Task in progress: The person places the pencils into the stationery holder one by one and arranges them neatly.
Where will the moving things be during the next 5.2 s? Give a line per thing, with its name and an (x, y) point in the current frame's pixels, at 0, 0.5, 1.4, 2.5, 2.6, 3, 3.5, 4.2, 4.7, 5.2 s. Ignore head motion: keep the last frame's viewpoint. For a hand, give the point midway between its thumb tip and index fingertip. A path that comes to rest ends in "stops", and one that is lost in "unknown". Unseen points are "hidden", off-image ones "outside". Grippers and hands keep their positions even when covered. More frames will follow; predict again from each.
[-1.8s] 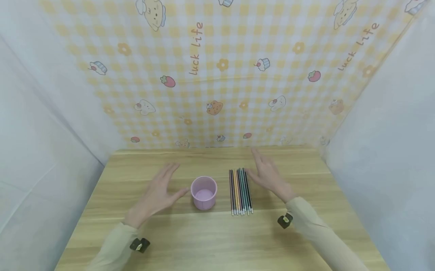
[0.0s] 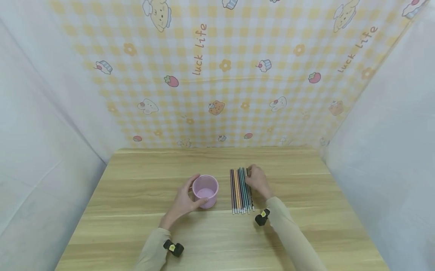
black pencil: (250, 190) (252, 189) (250, 176) (223, 152) (218, 151) (205, 163) (202, 179) (197, 182) (204, 182) (203, 180)
right hand: (246, 175) (246, 174) (245, 158) (221, 136) (216, 135) (202, 148) (196, 168) (192, 175) (197, 166) (216, 149)

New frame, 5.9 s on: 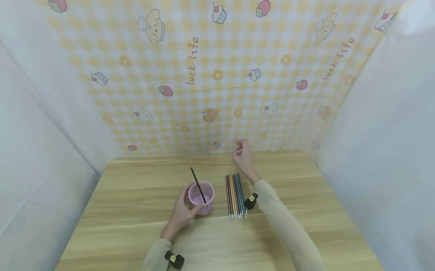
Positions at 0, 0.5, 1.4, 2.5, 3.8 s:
black pencil: (243, 196) (243, 196) (243, 196) (246, 186) (228, 163)
right hand: (233, 148) (239, 161) (238, 177) (240, 167) (224, 145)

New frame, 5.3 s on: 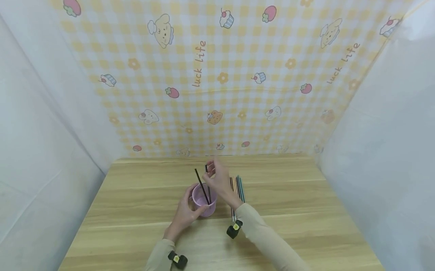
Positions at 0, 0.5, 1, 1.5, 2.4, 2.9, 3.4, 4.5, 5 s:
green pencil: (243, 196) (243, 196) (243, 196) (243, 196) (243, 196) (245, 198) (247, 198) (247, 192) (243, 180)
right hand: (203, 170) (203, 173) (218, 164) (235, 162) (242, 174) (240, 183) (240, 184) (240, 173) (236, 161)

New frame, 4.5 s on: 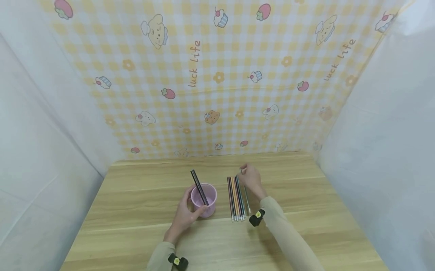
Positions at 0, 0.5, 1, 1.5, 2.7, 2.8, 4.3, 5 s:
green pencil: (245, 192) (241, 180) (231, 168) (219, 163) (207, 183) (207, 184) (202, 185) (202, 185)
right hand: (238, 172) (234, 161) (226, 153) (217, 146) (202, 169) (203, 170) (230, 166) (235, 176)

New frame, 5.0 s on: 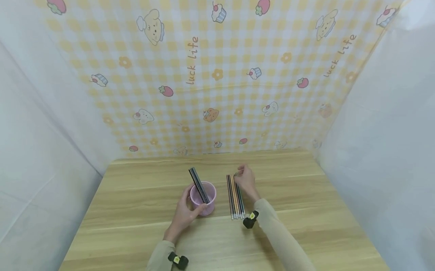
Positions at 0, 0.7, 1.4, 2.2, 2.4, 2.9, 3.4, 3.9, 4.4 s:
green pencil: (241, 196) (240, 195) (243, 193) (240, 179) (236, 175) (222, 164) (208, 167) (205, 178) (205, 182)
right hand: (235, 175) (236, 180) (236, 177) (233, 163) (231, 159) (220, 151) (205, 155) (200, 166) (203, 171)

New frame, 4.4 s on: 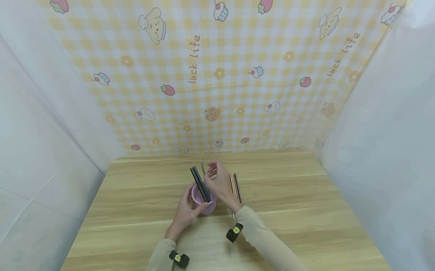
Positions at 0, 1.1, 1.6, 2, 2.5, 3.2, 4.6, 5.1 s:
dark striped pencil: (239, 193) (239, 193) (239, 193) (239, 193) (241, 196) (242, 194) (228, 169) (211, 162)
right hand: (205, 171) (229, 160) (235, 165) (236, 176) (236, 181) (236, 181) (225, 153) (213, 150)

